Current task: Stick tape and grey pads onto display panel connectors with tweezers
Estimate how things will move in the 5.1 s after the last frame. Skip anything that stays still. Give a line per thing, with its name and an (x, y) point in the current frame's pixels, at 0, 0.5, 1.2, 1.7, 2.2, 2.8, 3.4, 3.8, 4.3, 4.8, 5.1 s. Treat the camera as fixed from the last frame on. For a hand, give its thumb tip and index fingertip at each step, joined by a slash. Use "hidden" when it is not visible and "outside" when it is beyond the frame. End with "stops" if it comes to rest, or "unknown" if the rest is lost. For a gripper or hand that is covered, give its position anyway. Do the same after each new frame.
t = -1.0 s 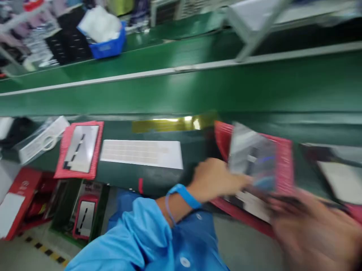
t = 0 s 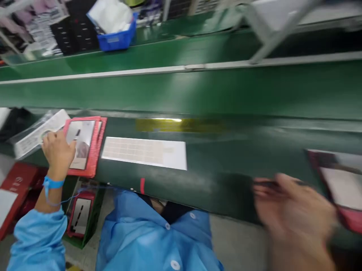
black tweezers: hidden (201, 136) (198, 135) (220, 126) (253, 143) (220, 143) (252, 104) (256, 103) (247, 107) (246, 107) (316, 92)
display panel on pink bubble wrap: (81, 145) (115, 131) (115, 131) (115, 131) (115, 131) (115, 131) hidden hidden hidden hidden hidden
small grey pad: (168, 151) (168, 151) (168, 151) (184, 140) (212, 154) (189, 157) (197, 152) stops
small yellow tape piece: hidden hidden hidden hidden hidden hidden hidden hidden hidden (221, 124) (267, 113)
left hand: (83, 141)/(78, 138) (168, 154)/(169, 148) (171, 155)/(172, 146) (169, 146)/(169, 137) (171, 152)/(172, 143) (172, 163)/(182, 159) (211, 126)/(211, 120) (211, 126)/(212, 122) (212, 125)/(214, 124) (212, 122)/(214, 123) (209, 119)/(210, 119)

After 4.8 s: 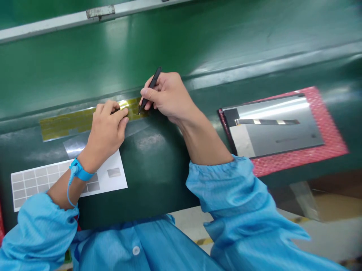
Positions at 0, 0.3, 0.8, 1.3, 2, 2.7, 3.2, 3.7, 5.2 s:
black tweezers: (150, 90) (195, 69) (323, 138) (327, 118) (270, 139) (210, 156) (210, 157) (210, 157) (220, 155)
display panel on pink bubble wrap: (280, 129) (280, 129) (277, 119) (266, 112) (187, 137) (184, 130) (184, 134) (185, 136) (187, 136)
small yellow tape piece: (136, 115) (160, 102) (273, 122) (277, 102) (212, 141) (178, 173) (181, 175) (182, 174) (177, 172)
left hand: (126, 118)/(130, 115) (121, 116)/(125, 112) (256, 96)/(241, 95) (280, 94)/(255, 97) (165, 155)/(159, 159) (163, 184)/(165, 169) (164, 186)/(166, 169) (164, 188)/(170, 170) (179, 195)/(178, 172)
right hand: (134, 89)/(145, 91) (192, 53)/(183, 72) (355, 122)/(332, 133) (359, 107)/(330, 110) (282, 127)/(259, 132) (189, 149)/(201, 154) (185, 153)/(203, 156) (185, 152)/(204, 156) (195, 144)/(211, 155)

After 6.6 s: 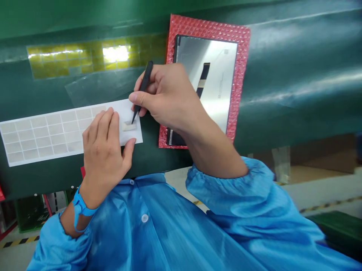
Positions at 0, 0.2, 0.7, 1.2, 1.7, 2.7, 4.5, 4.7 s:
black tweezers: (143, 92) (181, 74) (229, 99) (250, 93) (233, 97) (228, 98) (235, 102) (240, 102)
display panel on pink bubble wrap: (206, 83) (206, 83) (222, 70) (221, 75) (219, 76) (218, 77) (197, 87) (202, 86)
small grey pad: (129, 126) (151, 116) (194, 129) (218, 122) (197, 127) (193, 129) (183, 129) hidden
left hand: (130, 140)/(119, 114) (128, 138)/(117, 111) (174, 138)/(180, 124) (170, 141)/(177, 124) (172, 140)/(178, 126) (174, 138)/(187, 128) (177, 140)/(171, 121) (183, 109)/(146, 91)
right hand: (113, 100)/(133, 97) (156, 67)/(174, 78) (206, 97)/(222, 99) (233, 84)/(239, 97) (207, 92)/(225, 102) (199, 100)/(220, 102) (227, 92)/(230, 99) (247, 80)/(229, 101)

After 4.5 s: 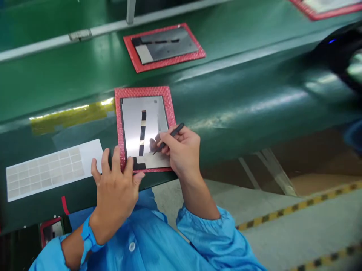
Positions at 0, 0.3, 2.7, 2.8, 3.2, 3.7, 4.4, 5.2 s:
black tweezers: (169, 139) (168, 140) hidden hidden hidden (159, 158) (113, 119) (116, 118)
display panel on pink bubble wrap: (145, 129) (143, 132) hidden outside outside outside outside hidden
display panel on pink bubble wrap: (164, 47) (164, 47) (148, 116) (145, 113) (159, 128) (160, 124) stops
yellow tape sheet: (72, 117) (72, 117) (72, 117) (72, 117) (72, 117) (65, 131) (75, 128) (75, 127)
left hand: (138, 169)/(134, 154) (134, 147)/(112, 136) unknown
right hand: (161, 133)/(166, 136) (161, 129)/(165, 138) (167, 147)/(163, 148) (169, 142)/(162, 142) (189, 158)/(177, 157) (180, 134)/(156, 145) (99, 123)/(111, 125) (105, 117)/(113, 118)

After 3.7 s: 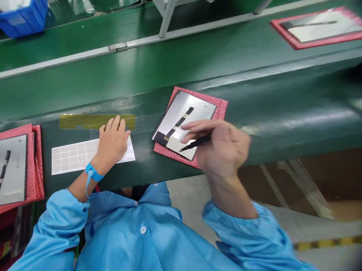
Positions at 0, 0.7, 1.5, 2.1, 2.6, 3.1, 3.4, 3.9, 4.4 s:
black tweezers: (197, 143) (150, 112) (148, 113) (215, 119) (219, 117) (210, 118) (214, 118) stops
display panel on pink bubble wrap: (188, 125) (188, 125) (188, 125) (188, 125) (196, 115) stops
small yellow tape piece: hidden hidden (137, 130) (187, 131) (189, 136) (186, 137) (189, 136) stops
left hand: (127, 133)/(124, 123) (123, 131)/(127, 130) (128, 128)/(131, 126) (141, 134)/(142, 128) (172, 154)/(164, 141) (170, 149)/(166, 145) (169, 151)/(167, 144) (170, 153)/(176, 141) (171, 154)/(176, 141)
right hand: (221, 122)/(194, 133) (138, 115)/(145, 118) (137, 112)/(144, 114) (211, 112)/(210, 120) (211, 112)/(209, 120) (200, 114)/(206, 121) (201, 116)/(208, 122) (202, 115)/(210, 123) (201, 116)/(207, 125)

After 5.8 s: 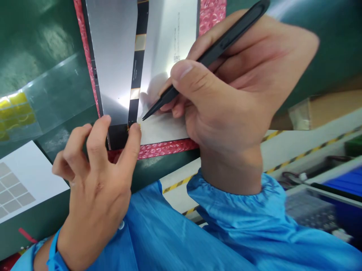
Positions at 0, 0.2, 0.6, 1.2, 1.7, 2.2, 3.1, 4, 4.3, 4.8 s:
black tweezers: (205, 60) (212, 57) (203, 65) (9, 205) (11, 204) (21, 192) (179, 70) (157, 89) stops
display panel on pink bubble wrap: (144, 59) (145, 58) (145, 55) (141, 91) (141, 91) (141, 91) (136, 72) (142, 59) stops
small yellow tape piece: (134, 126) (133, 128) (134, 134) (134, 134) (134, 134) (134, 134) (134, 134) hidden hidden hidden
small grey pad: hidden hidden hidden hidden (45, 204) (40, 204) (142, 116) (133, 132) stops
left hand: (113, 160)/(139, 129) (113, 159)/(142, 128) (111, 160)/(122, 133) (30, 213)/(20, 197) (52, 207)/(33, 190) (37, 212)/(29, 192) (101, 151)/(111, 133) (111, 150)/(116, 132) (111, 151)/(120, 135) (111, 151)/(120, 135)
right hand: (166, 61)/(181, 74) (170, 59)/(185, 73) (174, 53)/(187, 71) outside/(20, 190) outside/(25, 193) (7, 201)/(19, 193) (150, 65)/(176, 61) (139, 91)/(148, 84) (135, 89)/(147, 85) (136, 84)/(156, 82)

